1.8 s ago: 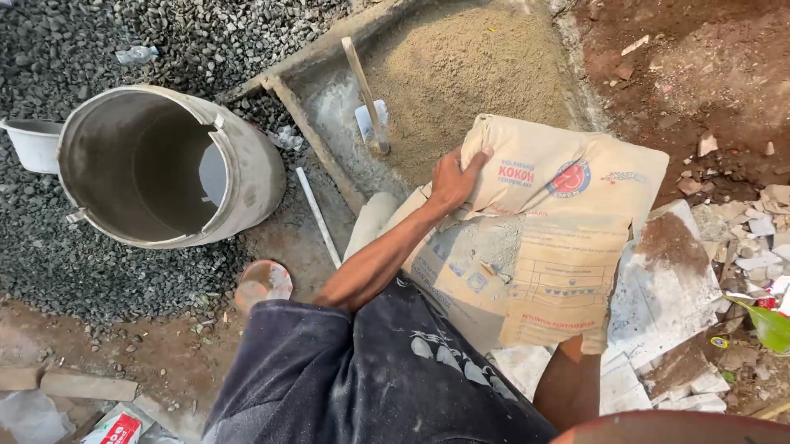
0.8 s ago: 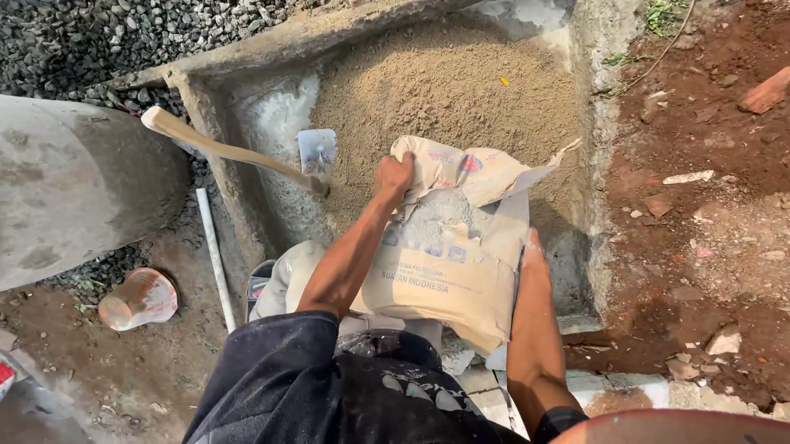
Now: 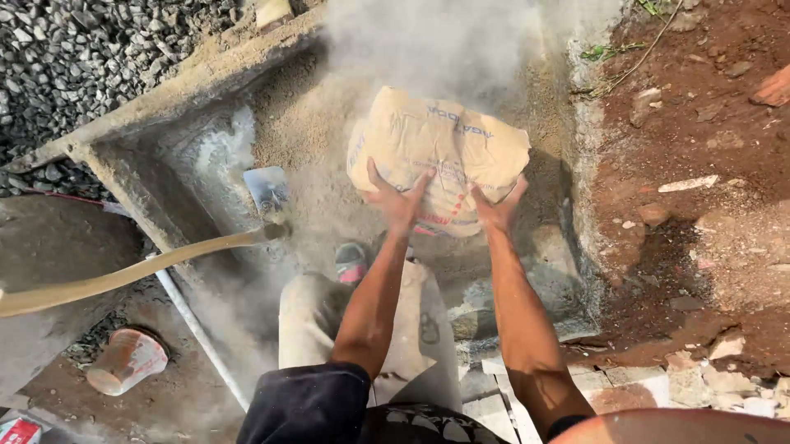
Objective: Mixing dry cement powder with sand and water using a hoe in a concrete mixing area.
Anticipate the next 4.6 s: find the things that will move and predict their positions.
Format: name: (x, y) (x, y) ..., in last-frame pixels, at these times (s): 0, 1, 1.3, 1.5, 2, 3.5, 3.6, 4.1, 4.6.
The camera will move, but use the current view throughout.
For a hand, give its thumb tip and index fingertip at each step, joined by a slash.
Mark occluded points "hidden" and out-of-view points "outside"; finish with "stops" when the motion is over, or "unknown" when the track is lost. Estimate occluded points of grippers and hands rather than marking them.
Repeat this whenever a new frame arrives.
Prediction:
brown paper cement bag: (441, 158) (457, 143) (455, 125) (445, 145) (384, 183) (381, 194) (377, 195) (379, 203) (367, 195)
left hand: (438, 177)/(372, 159) (467, 128)/(405, 117) (459, 135)/(398, 122) (416, 177)/(368, 156) (392, 225)/(349, 233) (358, 222)/(374, 246) (359, 222)/(374, 248) (352, 218)/(366, 242) (299, 186)/(311, 202)
right hand: (472, 185)/(522, 169) (505, 97)/(509, 109) (508, 114)/(517, 112) (499, 165)/(514, 160) (405, 267)/(410, 256) (447, 268)/(444, 262) (426, 264)/(427, 250) (445, 271)/(447, 274) (481, 228)/(481, 226)

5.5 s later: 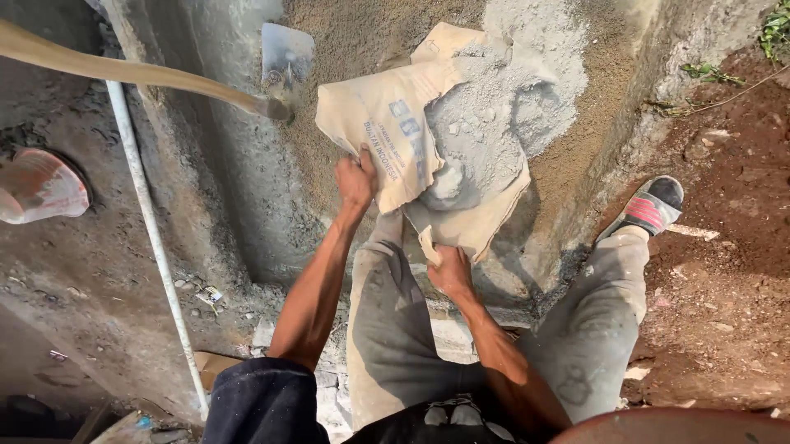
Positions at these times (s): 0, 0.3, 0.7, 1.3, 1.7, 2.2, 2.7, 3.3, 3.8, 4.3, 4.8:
brown paper cement bag: (413, 148) (403, 188) (419, 211) (505, 202) (514, 206) (508, 288) (496, 296) (496, 372) (593, 364) outside outside
left hand: (366, 153)/(362, 170) (361, 213)/(360, 235) (381, 229)/(382, 253) (497, 212)/(477, 226) (540, 205)/(525, 214) (459, 284)/(452, 285) (465, 303)/(468, 312) (426, 355)/(447, 354) (428, 333)/(371, 313) (440, 431)/(437, 434) outside
right hand: (431, 262)/(432, 250) (454, 307)/(453, 304) (495, 324)/(493, 318) (566, 274)/(565, 269) (566, 288)/(568, 280) (608, 323)/(609, 314) (598, 313)/(589, 296) (671, 419)/(657, 410) (769, 426)/(743, 421) outside unknown

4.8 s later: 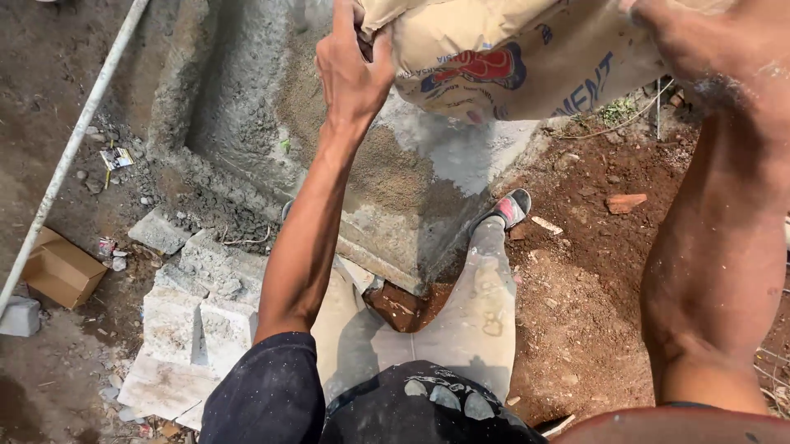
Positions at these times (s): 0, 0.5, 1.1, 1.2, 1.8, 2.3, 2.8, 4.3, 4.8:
brown paper cement bag: (512, 55) (360, 39) (245, 186) (250, 169) (277, 30) (345, 58) outside hidden hidden
left hand: (389, 39)/(369, 16) (365, 38)/(355, 42) (138, 152)/(157, 159) (182, 149)/(199, 162) outside/(283, 4) outside (366, 90)/(362, 91) (319, 360)/(319, 348) (352, 372)/(346, 348)

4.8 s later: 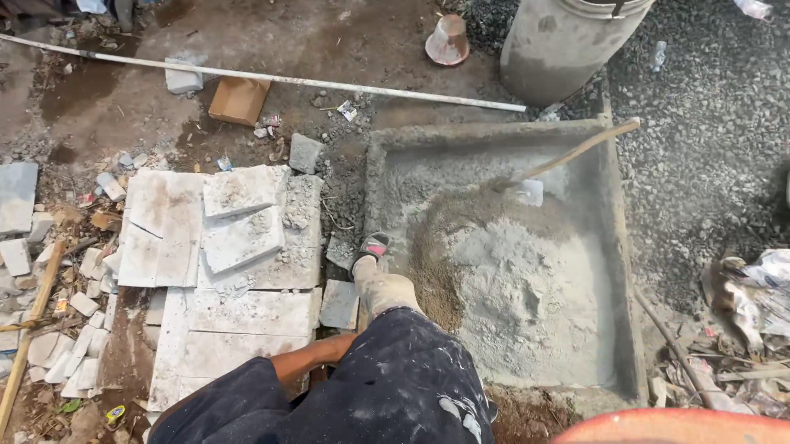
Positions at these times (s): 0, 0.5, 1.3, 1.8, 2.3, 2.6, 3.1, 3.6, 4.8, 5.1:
wooden-handled hoe: (568, 157) (568, 157) (568, 157) (573, 150) (565, 186) (494, 231) (527, 263) (488, 381) (462, 297) (453, 308)
left hand: (364, 360)/(371, 345) (352, 352)/(346, 345) (378, 225)/(372, 201) (363, 235)/(358, 214) (360, 230)/(353, 211) (362, 225)/(357, 205) (466, 337)/(464, 332) (374, 364)/(373, 356) (406, 341)/(402, 341) (386, 364)/(383, 363)

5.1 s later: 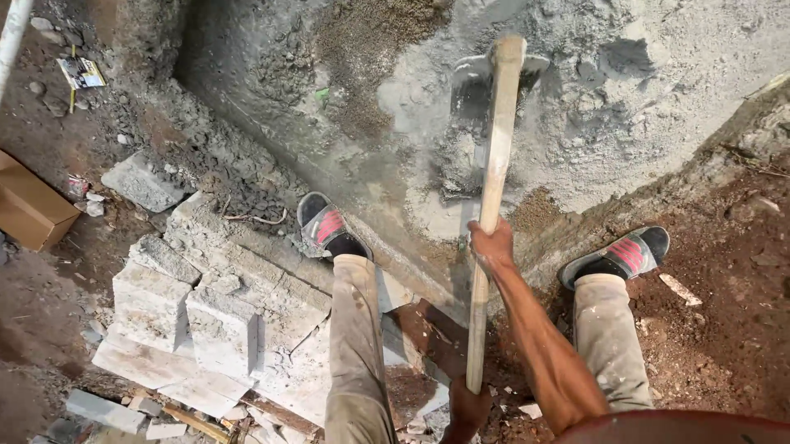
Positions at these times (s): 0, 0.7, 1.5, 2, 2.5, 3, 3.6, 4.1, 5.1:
wooden-handled hoe: (494, 191) (492, 210) (502, 222) (465, 135) (516, 68) (493, 193) (459, 214) (492, 184) (453, 283)
left hand: (482, 378)/(478, 376) (481, 376)/(473, 370) (479, 391)/(472, 391) (483, 304)/(476, 307) (497, 282)/(491, 290) (465, 352)/(462, 348) (486, 371)/(486, 370) (448, 369)/(444, 361) (387, 421)/(382, 414)
right hand: (471, 213)/(476, 212) (472, 218)/(478, 214) (478, 231)/(489, 231) (447, 129)/(456, 126) (498, 67)/(520, 55) (470, 193)/(480, 189) (448, 201)/(451, 198) (477, 205)/(484, 206) (458, 281)/(464, 288)

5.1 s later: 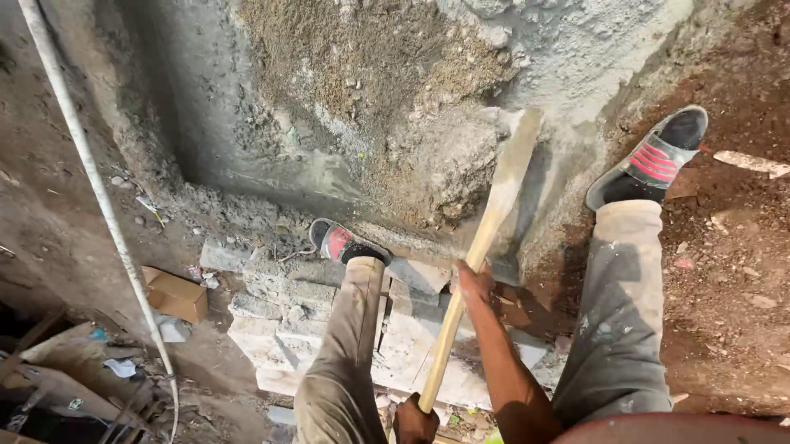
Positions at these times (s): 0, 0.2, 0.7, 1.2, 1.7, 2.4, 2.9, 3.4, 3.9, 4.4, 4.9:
wooden-handled hoe: (481, 244) (611, 157) (479, 230) (684, 58) (592, 138) outside (480, 206) (416, 37) (467, 193) (421, 62) (493, 12)
left hand: (429, 397)/(426, 391) (445, 328)/(440, 321) (424, 386)/(420, 380) (625, 282)/(617, 272) (549, 373)/(530, 333) (464, 255)/(461, 228) (484, 367)/(480, 358) (468, 223)/(466, 212) (512, 373)/(506, 357) (463, 231)/(462, 225) (481, 246)/(479, 229)
right hand: (465, 248)/(480, 250) (537, 188)/(560, 195) (458, 245)/(481, 244) (654, 53)/(657, 60) (571, 122)/(572, 127) outside (465, 215)/(474, 214) (392, 14)/outside (444, 231)/(455, 216) (408, 70)/(423, 67) (446, 77)/(459, 73)

